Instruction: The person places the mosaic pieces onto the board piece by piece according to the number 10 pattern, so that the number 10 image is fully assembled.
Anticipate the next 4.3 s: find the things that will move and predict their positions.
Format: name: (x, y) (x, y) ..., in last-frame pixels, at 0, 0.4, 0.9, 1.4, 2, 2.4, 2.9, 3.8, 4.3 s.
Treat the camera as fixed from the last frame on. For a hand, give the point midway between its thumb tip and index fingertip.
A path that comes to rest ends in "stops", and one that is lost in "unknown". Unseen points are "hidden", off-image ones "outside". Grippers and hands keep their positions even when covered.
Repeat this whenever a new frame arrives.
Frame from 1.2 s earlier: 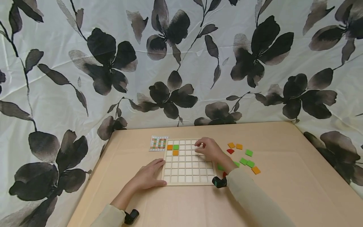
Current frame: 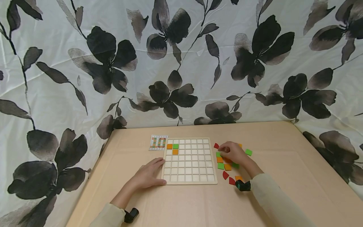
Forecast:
green square tile: (218, 154) (218, 154) (218, 153) (219, 154) (211, 154) (201, 154) (188, 155) (176, 158) (175, 158)
right hand: (218, 153) (218, 154) (218, 154) (218, 156) (210, 156) (200, 157) (187, 157) (174, 159) (173, 160)

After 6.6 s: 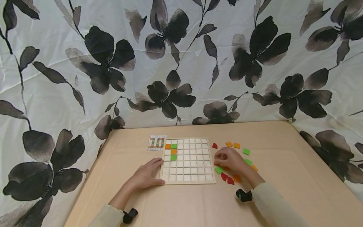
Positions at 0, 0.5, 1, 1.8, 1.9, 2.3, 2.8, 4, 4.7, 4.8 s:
orange square tile: hidden (217, 162) (217, 162) (217, 160) (216, 160) (211, 158) (202, 158) (181, 164) (174, 164) (174, 165)
right hand: (213, 161) (216, 163) (216, 164) (217, 162) (216, 162) (211, 161) (202, 160) (180, 165) (174, 166) (173, 166)

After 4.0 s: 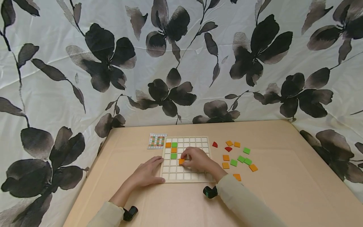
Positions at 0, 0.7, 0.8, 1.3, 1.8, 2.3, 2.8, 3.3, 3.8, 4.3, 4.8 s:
orange square tile: (181, 162) (174, 163) stops
right hand: (180, 163) (174, 165) (173, 164) (172, 165) (175, 162) (181, 160) (192, 158) (202, 159) (212, 164) (217, 171) (216, 171)

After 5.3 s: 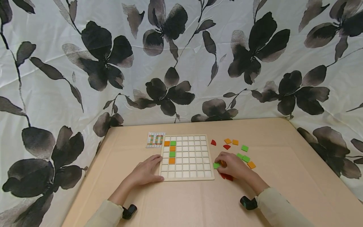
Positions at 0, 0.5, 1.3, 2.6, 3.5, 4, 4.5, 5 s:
green square tile: (216, 165) (216, 164) (203, 161) (182, 164) (171, 168) stops
right hand: (215, 168) (214, 166) (202, 162) (180, 166) (171, 170) (170, 170) (174, 168) (185, 165)

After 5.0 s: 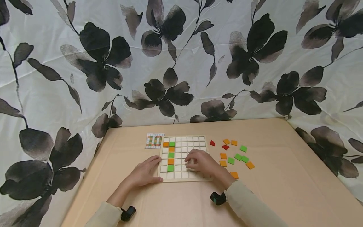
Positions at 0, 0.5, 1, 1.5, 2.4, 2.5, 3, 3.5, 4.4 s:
orange square tile: (223, 164) (223, 164) (223, 164) (223, 165) (221, 164) (220, 164) (212, 162) (200, 162) (180, 167)
right hand: (183, 165) (194, 164) (211, 165) (221, 167) (220, 167) (219, 166) (211, 165) (200, 164) (179, 169)

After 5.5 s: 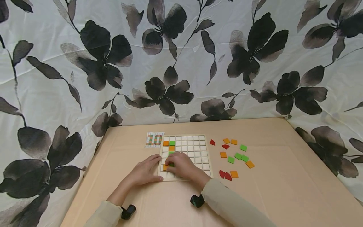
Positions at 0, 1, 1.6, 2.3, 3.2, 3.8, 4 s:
right hand: (164, 169) (166, 164) (176, 162) (191, 159) (210, 157) (222, 157) (223, 156)

